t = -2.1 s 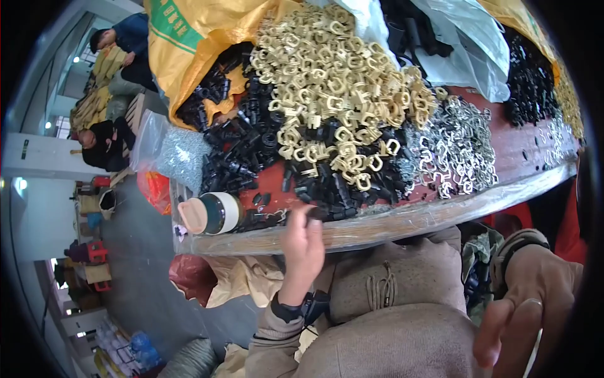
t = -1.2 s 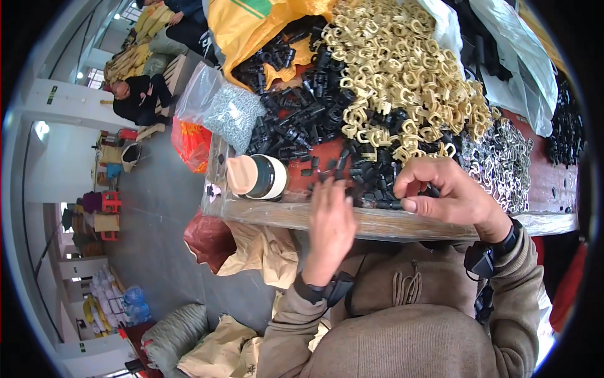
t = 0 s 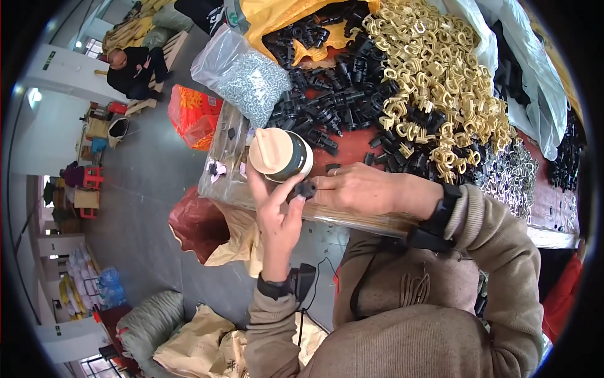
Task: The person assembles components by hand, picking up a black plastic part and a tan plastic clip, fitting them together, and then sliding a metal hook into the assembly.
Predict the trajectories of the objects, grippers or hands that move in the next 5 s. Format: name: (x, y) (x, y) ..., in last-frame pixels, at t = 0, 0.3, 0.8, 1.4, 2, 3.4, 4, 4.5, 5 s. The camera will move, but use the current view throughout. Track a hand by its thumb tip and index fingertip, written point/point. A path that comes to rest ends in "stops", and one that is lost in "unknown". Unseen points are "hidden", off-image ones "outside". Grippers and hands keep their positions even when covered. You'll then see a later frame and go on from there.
black plastic part: (305, 190) (301, 180) (294, 176) (316, 193) (375, 180) (477, 198) (477, 199) (496, 203) (497, 210)
green and white cup with peach lid: (280, 154) (278, 143) stops
left hand: (299, 193)/(295, 176) (298, 182)/(298, 164) (292, 179)/(294, 160) (310, 200)/(305, 186) (377, 182)/(378, 167) (487, 203)/(486, 198) (486, 211)/(484, 206) (491, 201)/(490, 195) (492, 212)/(492, 211)
right hand: (337, 210)/(317, 195) (322, 219)/(302, 192) (324, 214)/(310, 182) (331, 199)/(315, 168) (471, 209)/(475, 190) (499, 201)/(490, 206) (497, 210)/(494, 214) (502, 219)/(504, 218) (494, 226)/(499, 224)

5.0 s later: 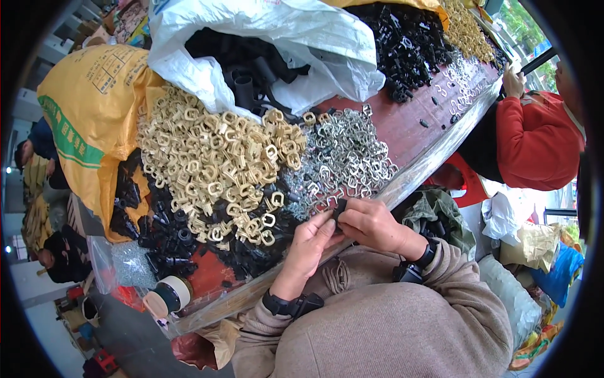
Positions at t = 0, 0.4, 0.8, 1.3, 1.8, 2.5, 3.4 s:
black plastic part: (339, 211) (333, 215) (329, 214) (323, 211) (325, 205) (328, 209) (331, 217)
silver metal hook: hidden hidden hidden (374, 131) (364, 170) (344, 211) hidden
left hand: (331, 220)/(340, 210) (330, 223)/(337, 212) (324, 221)/(331, 211) (317, 219)/(326, 210) (319, 214)/(327, 202) (319, 219)/(331, 208) (322, 223)/(333, 214)
right hand: (345, 227)/(348, 222) (358, 190)/(361, 184) (364, 119)/(365, 110) (373, 141)/(375, 150) (366, 166)/(365, 178) (349, 217)/(349, 212) (351, 235)/(344, 216)

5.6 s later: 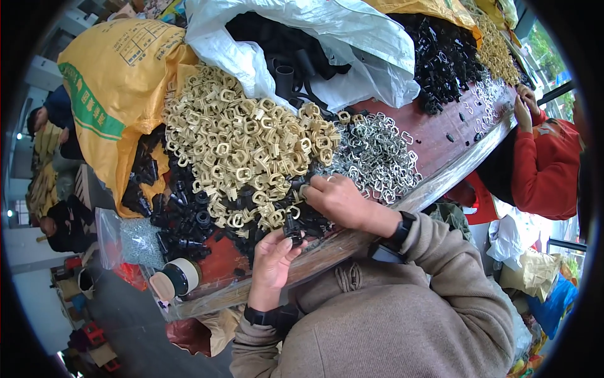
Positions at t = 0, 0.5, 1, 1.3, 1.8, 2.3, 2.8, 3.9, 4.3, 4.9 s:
black plastic part: (293, 230) (318, 210) (325, 206) (333, 208) (338, 206) (338, 206) (329, 193) (336, 207) (331, 187) (292, 177)
tan plastic clip: (304, 192) (334, 209) (348, 212) (339, 220) (340, 214) (338, 215) (332, 202) (331, 201) (331, 201) (290, 190)
black plastic tube handle: (284, 81) (284, 81) (284, 81) (284, 81) (284, 81) (284, 81) (284, 81) (284, 81) (298, 70) (336, 134)
left hand: (288, 240)/(293, 228) (312, 222)/(319, 208) (322, 220)/(324, 206) (326, 223)/(326, 209) (331, 220)/(333, 211) (334, 216)/(337, 211) (328, 206)/(328, 194) (334, 208)/(341, 199) (321, 200)/(328, 191) (282, 187)/(287, 174)
right hand: (313, 203)/(313, 197) (342, 209)/(338, 211) (355, 212)/(354, 210) (349, 215)/(350, 217) (346, 209)/(347, 210) (358, 160)/(360, 156) (360, 199)/(360, 196) (347, 211)/(338, 194) (298, 85)/(302, 77) (341, 106)/(320, 111)

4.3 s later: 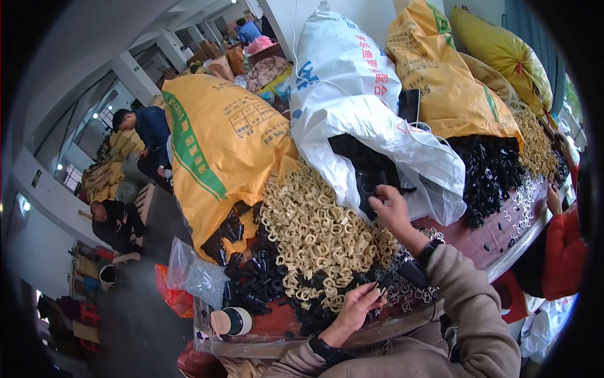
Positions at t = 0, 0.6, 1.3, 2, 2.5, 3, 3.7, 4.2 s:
black plastic part: (384, 283) (358, 272) (375, 294) hidden hidden hidden hidden hidden
tan plastic clip: (381, 294) (354, 280) hidden hidden hidden hidden hidden hidden
black plastic tube handle: (377, 189) (396, 248) (395, 292) (404, 312) (499, 329) hidden hidden hidden
black plastic part: hidden hidden hidden hidden hidden hidden (266, 277) (312, 299)
left hand: (374, 292)/(381, 286) (350, 278)/(354, 269) (377, 296)/(379, 285) (386, 301)/(385, 284) (341, 291)/(342, 276) (295, 288)/(295, 277) (272, 281)/(262, 271) (298, 298)/(304, 287)
right hand: (375, 199)/(378, 192) (403, 226)/(388, 227) (402, 270)/(386, 276) (407, 336)/(387, 293) (510, 321)/(504, 312) (485, 348)/(482, 349) (472, 305)/(473, 302) (417, 295)/(421, 294)

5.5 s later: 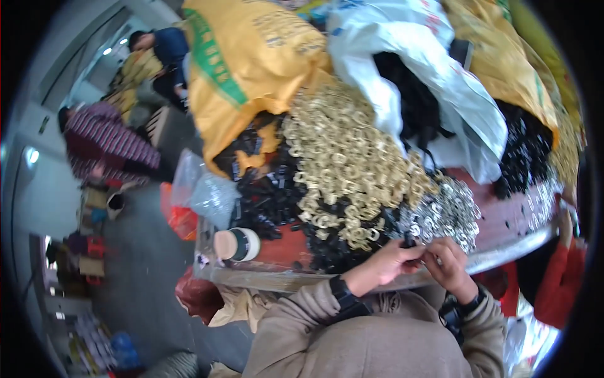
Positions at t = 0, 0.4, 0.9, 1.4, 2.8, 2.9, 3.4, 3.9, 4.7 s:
black plastic part: (409, 246) (408, 242) (407, 239) (410, 243) (419, 251) (423, 245) (418, 248) (418, 241) (419, 238)
left hand: (421, 247)/(421, 250) (418, 241)/(421, 244) (422, 240)/(420, 246) (425, 244)/(422, 255) (417, 254)/(424, 251) (416, 251)/(424, 248) (414, 244)/(423, 244) (412, 239)/(420, 240) (411, 238)/(420, 234)
right hand: (429, 255)/(431, 249) (428, 250)/(426, 245) (429, 249)/(428, 246) (429, 256)/(432, 255) (422, 264)/(426, 260) (424, 261)/(428, 256) (455, 228)/(460, 228) (460, 224)/(464, 228) (428, 246)/(427, 252)

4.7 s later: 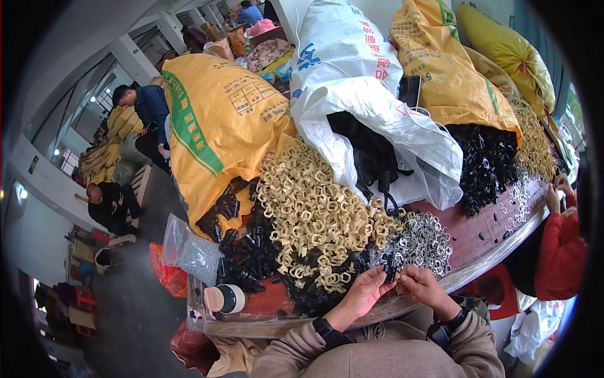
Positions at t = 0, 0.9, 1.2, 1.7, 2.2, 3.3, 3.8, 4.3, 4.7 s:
tan plastic clip: hidden hidden hidden hidden hidden (395, 268) (403, 269) (395, 280) (392, 282)
left hand: (382, 274)/(390, 269) (384, 276)/(392, 272) (388, 280)/(395, 276) (391, 283)/(398, 279) (389, 285)/(395, 281) (383, 278)/(390, 267) (382, 277)/(387, 271) (386, 281)/(392, 278) (386, 282)/(391, 284)
right hand: (400, 278)/(401, 283) (410, 271)/(409, 277) (406, 280)/(409, 280) (402, 287)/(404, 282) (402, 283)/(406, 281) (400, 267)/(396, 275) (410, 268)/(409, 269) (401, 277)/(400, 280) (399, 276)/(401, 279)

